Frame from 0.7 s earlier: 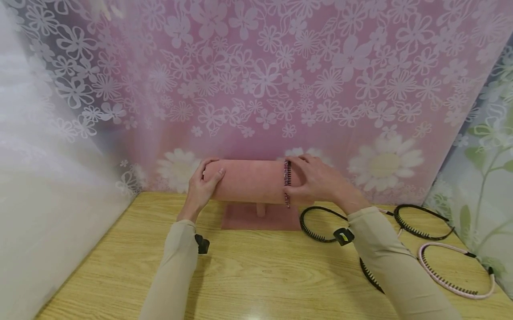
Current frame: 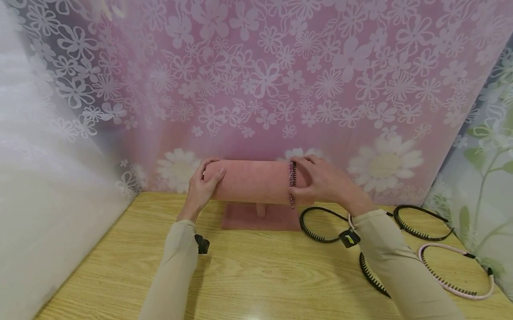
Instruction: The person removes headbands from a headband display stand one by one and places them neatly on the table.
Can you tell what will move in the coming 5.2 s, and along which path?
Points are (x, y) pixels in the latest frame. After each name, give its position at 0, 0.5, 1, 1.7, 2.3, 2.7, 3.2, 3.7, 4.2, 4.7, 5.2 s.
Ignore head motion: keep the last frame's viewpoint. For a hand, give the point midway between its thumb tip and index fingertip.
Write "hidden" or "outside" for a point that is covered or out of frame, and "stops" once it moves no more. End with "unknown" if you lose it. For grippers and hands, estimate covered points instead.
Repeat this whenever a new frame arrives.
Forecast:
black toothed headband with purple beads: (293, 183) (297, 183) (300, 182) (305, 181) (308, 180) (307, 177) (309, 177) (313, 176) (319, 174) (325, 182) (329, 196)
right hand: (295, 175) (299, 175) (303, 175) (307, 175) (310, 175) (313, 181) (317, 185) (320, 185) (327, 185) (335, 196) (340, 212)

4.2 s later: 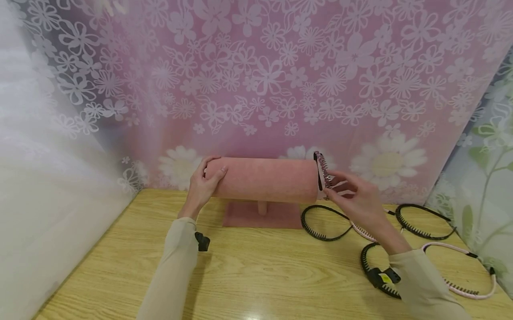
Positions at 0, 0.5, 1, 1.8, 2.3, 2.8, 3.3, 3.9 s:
black toothed headband with purple beads: (321, 172) (327, 180) (331, 194) (335, 217) (330, 234) (326, 249) (328, 261) hidden
right hand: (330, 183) (337, 195) (342, 211) (340, 238) (332, 257) (326, 272) (323, 285) unknown

